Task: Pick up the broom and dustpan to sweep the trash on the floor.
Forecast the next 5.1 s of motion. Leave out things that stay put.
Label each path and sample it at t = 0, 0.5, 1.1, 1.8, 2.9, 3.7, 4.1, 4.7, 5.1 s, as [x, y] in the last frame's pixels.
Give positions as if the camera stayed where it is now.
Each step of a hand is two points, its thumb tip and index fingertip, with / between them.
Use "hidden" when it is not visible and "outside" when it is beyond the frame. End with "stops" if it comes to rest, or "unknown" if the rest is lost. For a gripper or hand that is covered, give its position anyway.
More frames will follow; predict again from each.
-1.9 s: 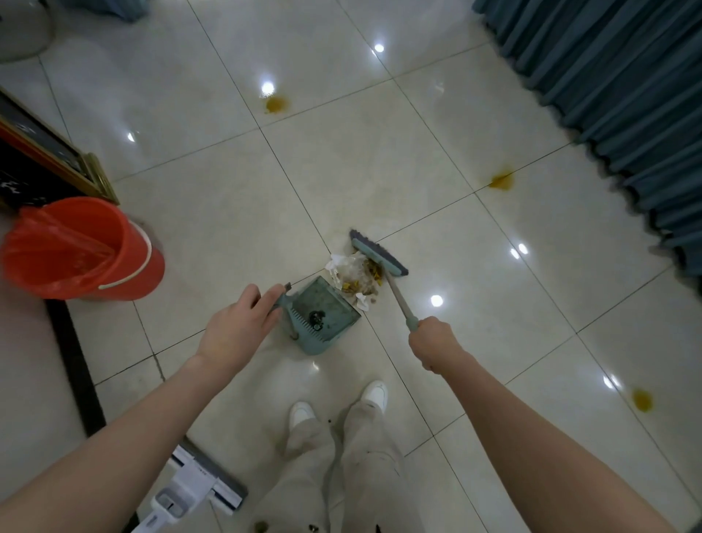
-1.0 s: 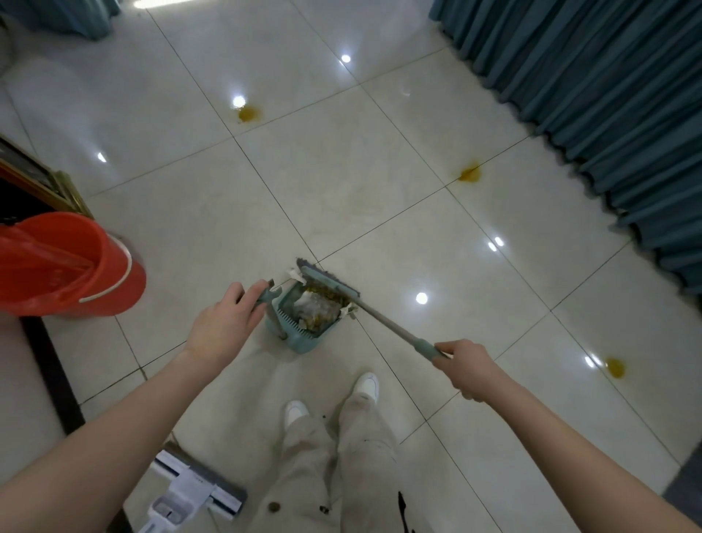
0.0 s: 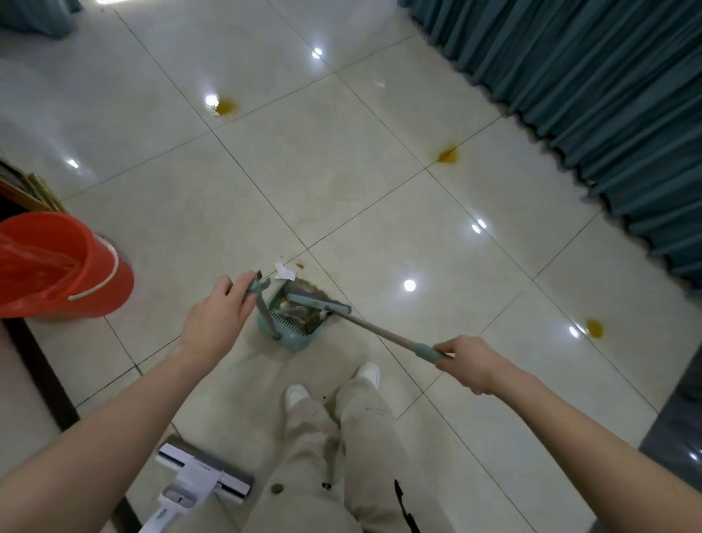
teal broom with metal handle: [366, 325] [409, 318] [409, 363] [380, 404] [367, 385] [333, 321] [329, 348] [341, 400] [360, 382]
teal long-handled dustpan: [294, 313] [307, 344] [297, 380] [286, 401] [266, 397] [250, 384] [250, 389] [249, 410] [248, 426]
pile of paper, plastic and food scraps: [302, 306] [310, 337] [299, 376] [290, 397] [270, 389] [254, 380] [254, 384] [254, 406] [256, 419]
left hand: [251, 295]/[248, 277] [241, 342]/[234, 320] [238, 381]/[236, 358] [236, 383]/[231, 358] [208, 381]/[201, 358] [186, 391]/[181, 372] [185, 391]/[180, 370] [185, 402]/[183, 375] [183, 423]/[183, 395]
right hand: [443, 357]/[433, 360] [460, 358]/[459, 368] [467, 426]/[459, 424] [464, 461]/[462, 465] [452, 436]/[448, 436] [362, 361]/[364, 369] [384, 393]/[384, 391] [427, 436]/[424, 434] [410, 429]/[418, 445]

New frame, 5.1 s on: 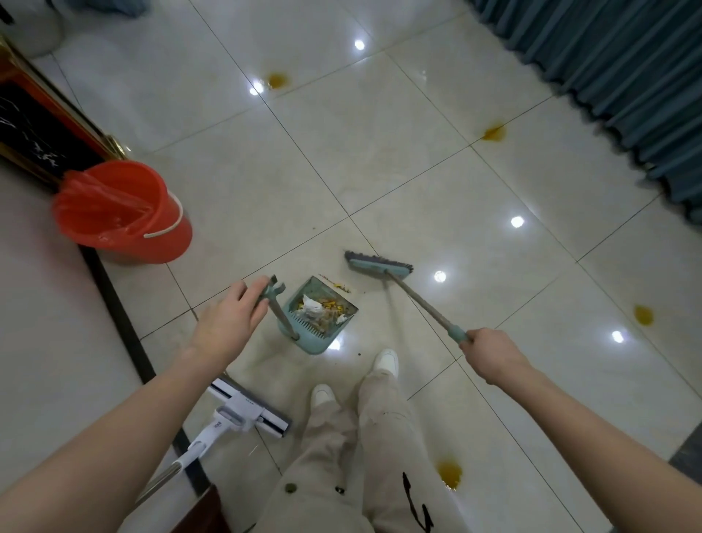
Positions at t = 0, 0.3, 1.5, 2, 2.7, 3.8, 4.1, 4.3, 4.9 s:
teal broom with metal handle: [415, 295] [403, 317] [390, 337] [422, 339] [391, 353] [418, 384] [441, 397] [440, 422] [428, 409]
teal long-handled dustpan: [317, 314] [313, 316] [300, 335] [302, 349] [300, 362] [329, 405] [335, 429] [344, 442] [347, 451]
pile of paper, plastic and food scraps: [324, 310] [319, 312] [307, 334] [307, 344] [306, 357] [335, 398] [340, 424] [348, 436] [352, 446]
left hand: [265, 301]/[263, 282] [268, 303]/[266, 285] [256, 323]/[252, 304] [247, 344]/[246, 325] [250, 355]/[245, 335] [273, 397]/[267, 365] [273, 414]/[270, 380] [278, 432]/[276, 400] [282, 444]/[279, 413]
right hand: [462, 336]/[468, 352] [463, 373]/[461, 375] [475, 378]/[473, 382] [485, 385]/[485, 397] [477, 403]/[475, 406] [496, 431]/[495, 436] [494, 447]/[490, 442] [506, 480]/[499, 473] [501, 465]/[500, 467]

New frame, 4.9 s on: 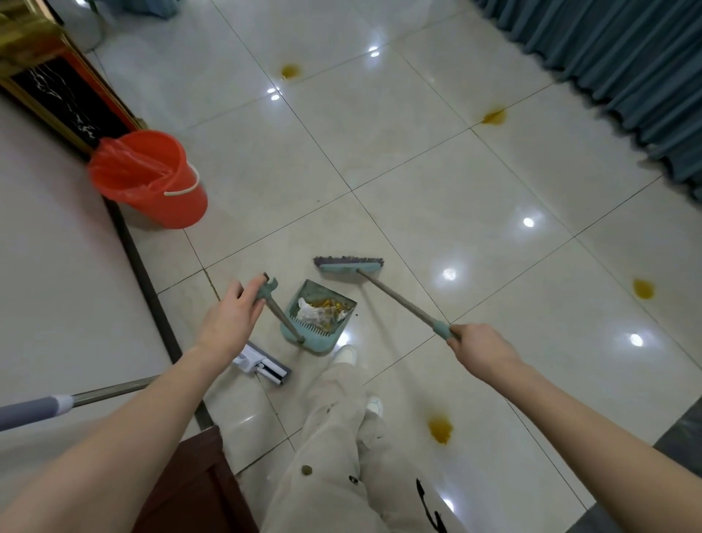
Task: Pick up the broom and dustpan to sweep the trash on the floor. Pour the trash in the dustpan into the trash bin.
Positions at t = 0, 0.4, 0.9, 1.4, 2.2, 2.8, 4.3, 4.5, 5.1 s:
teal broom with metal handle: [393, 293] [383, 310] [374, 274] [374, 314] [336, 185] [282, 63] outside outside outside
teal long-handled dustpan: [318, 316] [313, 312] [303, 314] [297, 315] [224, 229] [196, 106] outside outside outside
pile of paper, plastic and food scraps: [322, 313] [317, 308] [307, 309] [301, 312] [230, 225] [202, 102] outside outside outside
left hand: [263, 300]/[262, 280] [263, 297]/[260, 276] [247, 291]/[244, 273] [247, 295]/[243, 278] [148, 208]/[138, 182] [39, 53]/[16, 27] outside outside outside
right hand: [452, 334]/[454, 341] [444, 353]/[445, 354] [425, 313]/[426, 314] [446, 342]/[447, 347] [406, 215]/[408, 200] [366, 82]/[362, 72] outside outside outside

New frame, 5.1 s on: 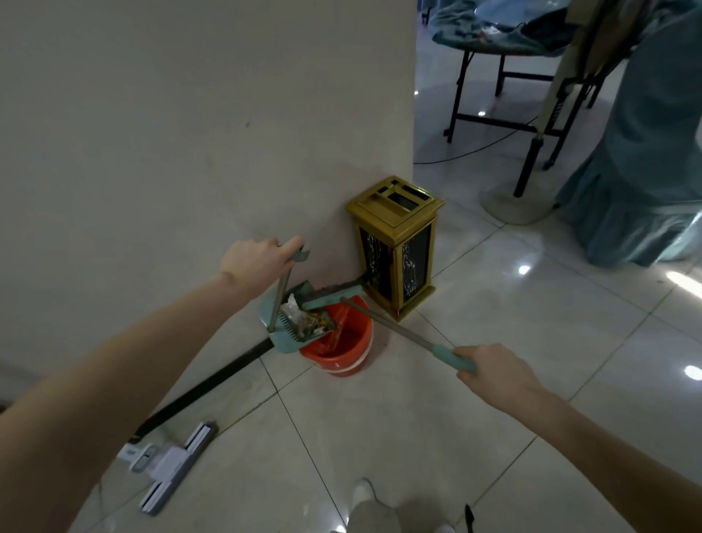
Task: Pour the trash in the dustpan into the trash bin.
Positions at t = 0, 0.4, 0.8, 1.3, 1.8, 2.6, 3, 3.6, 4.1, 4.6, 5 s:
teal broom with metal handle: [389, 323] [386, 317] [389, 312] [389, 322] [400, 316] [406, 319] [391, 332] [410, 327] [391, 343] [411, 334] [385, 341]
teal long-handled dustpan: [296, 321] [284, 314] [294, 309] [309, 314] [311, 318] [311, 324] [306, 324] stops
pile of paper, plastic and food scraps: [306, 320] [294, 313] [301, 309] [314, 315] [315, 315] [319, 319] [316, 322] [321, 325] [333, 335] stops
left hand: [295, 256]/[293, 241] [286, 257]/[306, 241] [286, 282]/[314, 267] [297, 286]/[329, 273] [297, 289]/[329, 278] [294, 291]/[330, 280] [289, 287]/[321, 273] [286, 292]/[321, 279] [298, 292]/[328, 278] stops
right hand: [460, 367]/[448, 350] [455, 357]/[445, 337] [456, 360]/[444, 340] [458, 373]/[443, 355] [476, 369]/[461, 344] [481, 370]/[469, 345] [467, 384]/[450, 358] [493, 381]/[477, 353] [477, 390]/[459, 375] [493, 381]/[481, 356] [464, 380]/[448, 365]

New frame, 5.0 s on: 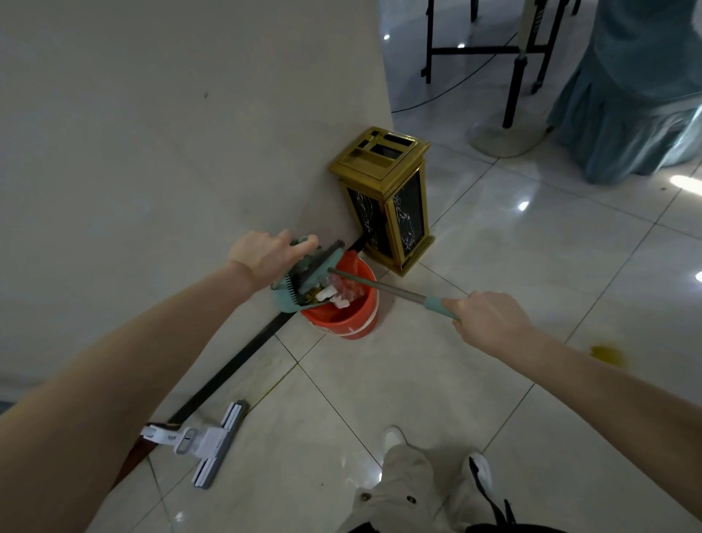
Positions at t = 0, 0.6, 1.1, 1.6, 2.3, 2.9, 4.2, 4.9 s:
teal broom with metal handle: [382, 287] [398, 270] [372, 288] [402, 277] [414, 285] [387, 293] [400, 301] [315, 297]
teal long-handled dustpan: [299, 286] [294, 287] [287, 285] [295, 285] [299, 287] [305, 287] [300, 296] [209, 386]
left hand: [288, 255]/[314, 232] [282, 247]/[308, 230] [281, 246]/[308, 225] [289, 246]/[322, 233] [299, 260]/[331, 248] [311, 254]/[342, 245] [279, 257]/[302, 239] [155, 322]/[151, 295]
right hand: [464, 309]/[447, 299] [483, 298]/[468, 278] [469, 309]/[437, 293] [492, 299]/[465, 282] [502, 302]/[477, 289] [471, 321]/[449, 307] [488, 318]/[465, 303] [408, 281]/[399, 274]

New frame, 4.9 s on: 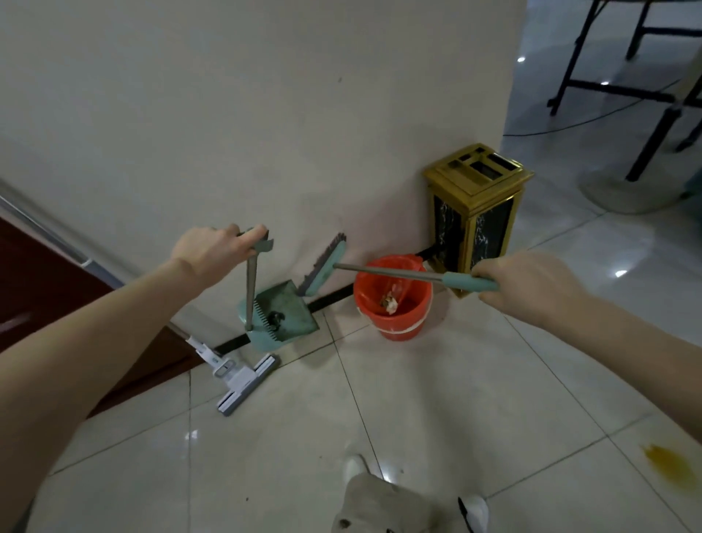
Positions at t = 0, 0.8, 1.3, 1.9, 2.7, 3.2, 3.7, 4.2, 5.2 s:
teal broom with metal handle: [386, 271] [300, 308] [337, 320] [420, 274] [429, 198] [435, 176] [448, 162] [451, 155] [438, 168]
teal long-handled dustpan: [278, 315] [225, 336] [281, 339] [379, 306] [425, 253] [430, 248] [436, 243] [442, 241] [425, 235]
left hand: [256, 250]/[259, 228] [219, 285]/[230, 271] [285, 294]/[299, 281] [386, 262]/[404, 251] [436, 230]/[447, 229] [451, 223]/[466, 220] [473, 229]/[468, 218] [472, 225]/[473, 207] [452, 210]/[469, 192]
right hand: [476, 284]/[469, 276] [354, 282]/[353, 280] [372, 299]/[381, 286] [431, 245]/[434, 225] [447, 183]/[461, 171] [459, 154]/[474, 141] [466, 143]/[482, 131] [467, 137]/[482, 124] [463, 145]/[480, 120]

